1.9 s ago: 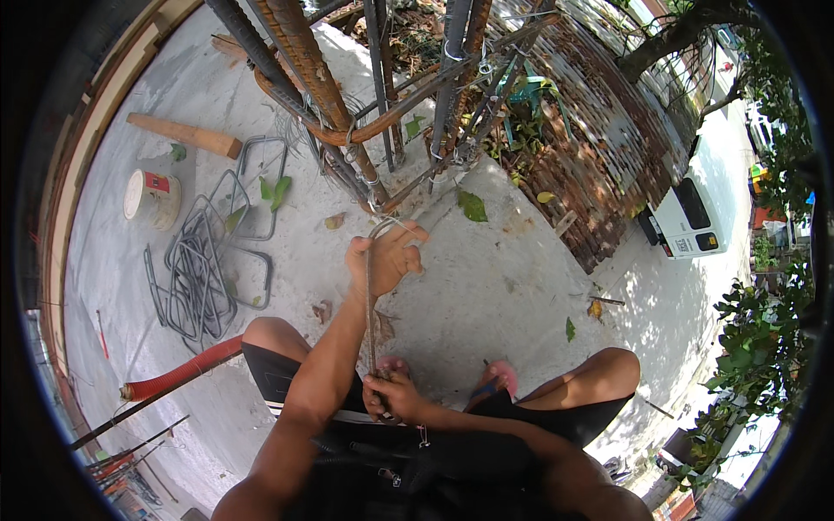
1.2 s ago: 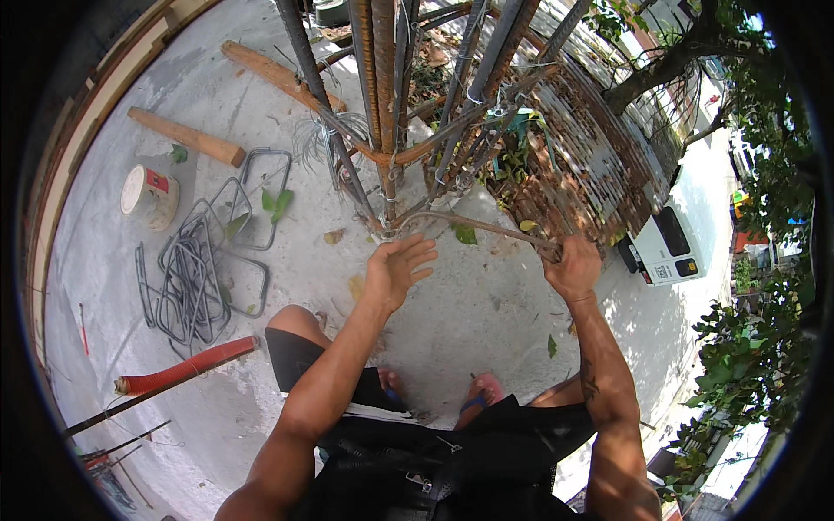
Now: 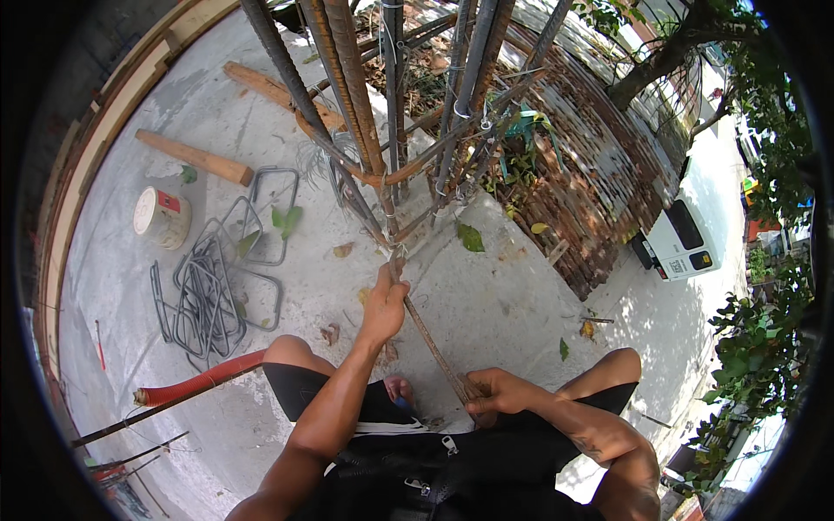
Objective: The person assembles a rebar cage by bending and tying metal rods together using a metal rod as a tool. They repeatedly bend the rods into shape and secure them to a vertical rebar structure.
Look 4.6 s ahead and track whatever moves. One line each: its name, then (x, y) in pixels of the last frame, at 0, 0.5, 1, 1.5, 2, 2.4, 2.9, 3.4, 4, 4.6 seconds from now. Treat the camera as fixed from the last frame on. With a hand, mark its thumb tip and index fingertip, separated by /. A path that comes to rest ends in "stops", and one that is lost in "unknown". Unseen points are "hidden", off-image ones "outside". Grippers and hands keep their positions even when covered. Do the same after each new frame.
hooked rebar tying tool: (429, 341) (410, 337) (496, 241) (506, 240) (411, 289) (356, 317) (450, 279) (453, 280) (477, 246) (447, 175)
left hand: (405, 283)/(400, 268) (410, 283)/(394, 280) (511, 271)/(501, 249) (510, 250)/(500, 236) (399, 297)/(379, 267) (200, 420)/(196, 398) (459, 278)/(457, 258) (455, 284)/(451, 284) (478, 251)/(467, 249) (392, 240)/(372, 222)
right hand: (465, 406)/(465, 399) (423, 382)/(418, 386) (559, 273)/(567, 263) (605, 244)/(590, 249) (421, 275)/(451, 272) (293, 368)/(290, 366) (455, 333)/(453, 327) (441, 341)/(443, 338) (509, 238)/(517, 235) (496, 97)/(497, 106)

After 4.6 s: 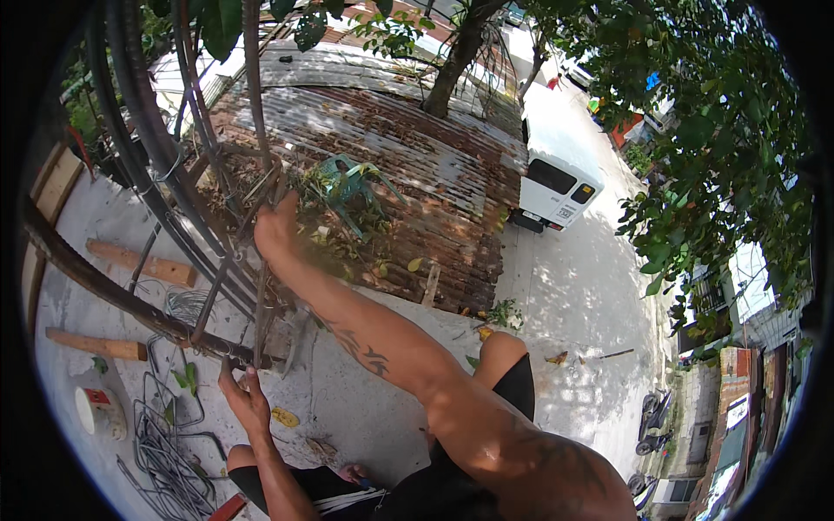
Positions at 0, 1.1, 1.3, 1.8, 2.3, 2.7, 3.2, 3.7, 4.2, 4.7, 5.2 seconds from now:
hooked rebar tying tool: (261, 293) (391, 406) (389, 414) (379, 373) (329, 333) (399, 330) (397, 399) (390, 383) (408, 376) (395, 314) (402, 352)
thin silver tie wire: hidden (158, 324) (159, 319) (84, 364) (312, 439) (347, 425) (389, 440) (382, 423) (383, 417) (377, 388) (392, 371)
left hand: (249, 366)/(230, 358) (155, 328)/(151, 318) (159, 321)/(160, 320) (84, 370)/(94, 371) (330, 435)/(298, 430) (380, 423)/(370, 394) (375, 463)/(353, 436) (364, 431)/(345, 430) (359, 416)/(345, 421) (376, 397)/(371, 403) (378, 362)/(369, 365)
right hand: (267, 205)/(276, 208) (407, 429)/(392, 419) (399, 426)/(391, 427) (405, 431)/(402, 389) (368, 435)/(364, 427) (412, 421)/(409, 421) (423, 421)/(427, 443) (398, 414)/(411, 422) (416, 392)/(424, 416) (414, 375)/(443, 384) (401, 379)/(411, 387)

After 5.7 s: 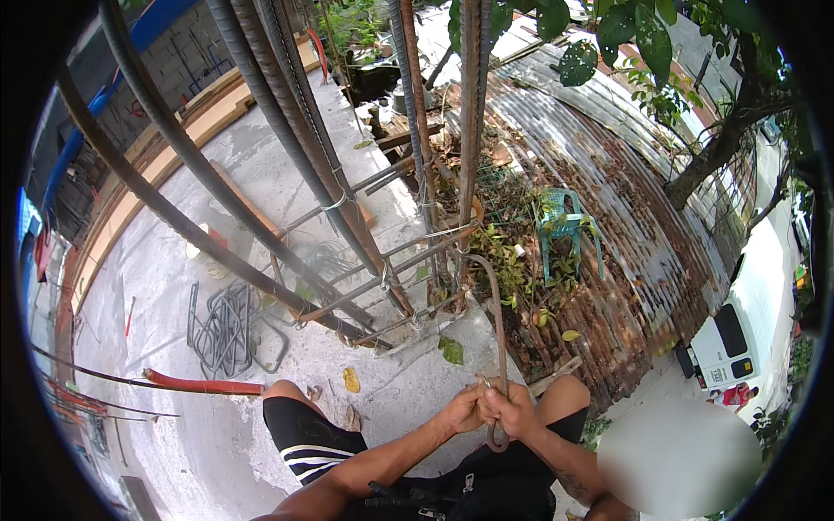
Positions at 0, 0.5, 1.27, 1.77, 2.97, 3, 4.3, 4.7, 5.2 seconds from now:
hooked rebar tying tool: (502, 345) (528, 348) (551, 330) (545, 326) hidden hidden (518, 357) (528, 344) (527, 342)
thin silver tie wire: (482, 386) (444, 360) (451, 288) (445, 296) hidden hidden (455, 293) (458, 291) (460, 288)
left hand: (486, 382)/(493, 393) (446, 373)/(452, 375) (443, 275)/(451, 278) (440, 288)/(446, 293) (470, 263)/(469, 260) (469, 265)/(468, 262) (463, 291)/(464, 303) (465, 294)/(471, 305) (468, 292)/(477, 303)
right hand: (491, 389)/(484, 398) (515, 364)/(521, 359) (544, 364)/(544, 350) (562, 357)/(562, 338) (564, 240)/(555, 229) (565, 241)/(555, 228) (516, 398)/(522, 398) (543, 381)/(545, 379) (541, 382)/(547, 379)

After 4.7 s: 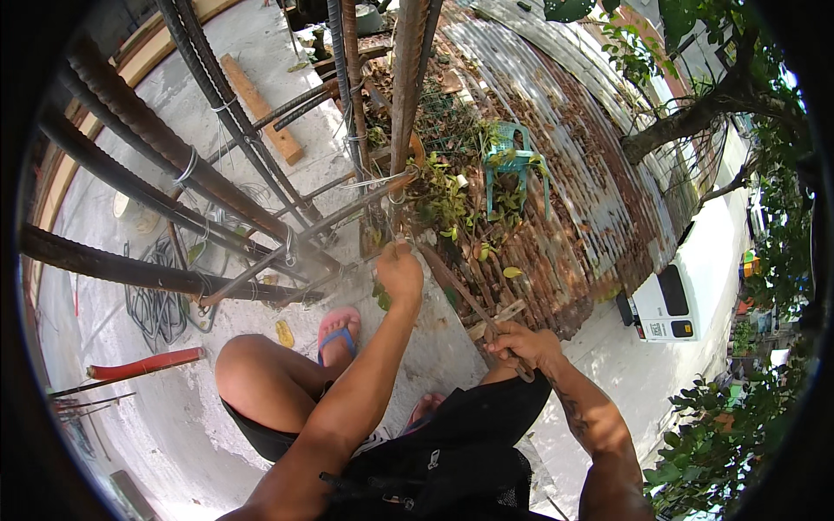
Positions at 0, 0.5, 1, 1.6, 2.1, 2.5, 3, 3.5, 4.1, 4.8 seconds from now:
hooked rebar tying tool: (472, 302) (472, 303) (530, 287) (520, 347) (455, 354) (459, 340) (466, 336) (499, 296) (494, 298) (490, 288)
thin silver tie wire: (392, 238) (394, 235) (400, 235) (391, 235) (387, 235) (386, 232) (386, 226) (400, 239) (411, 239) (407, 233)
left hand: (401, 242)/(407, 254) (404, 241)/(415, 253) (391, 234)/(396, 244) (377, 226)/(375, 236) (371, 222)/(370, 231) (369, 220)/(367, 229) (374, 226)/(369, 235) (390, 240)/(389, 252) (388, 231)/(388, 243) (407, 239)/(422, 242)
right hand: (489, 346)/(491, 343) (488, 351)/(494, 347) (526, 324)/(528, 326) (496, 391)/(502, 386) (438, 399)/(446, 383) (442, 383)/(451, 369) (449, 372)/(454, 368) (522, 343)/(518, 343) (512, 329)/(511, 347) (503, 339)/(511, 339)

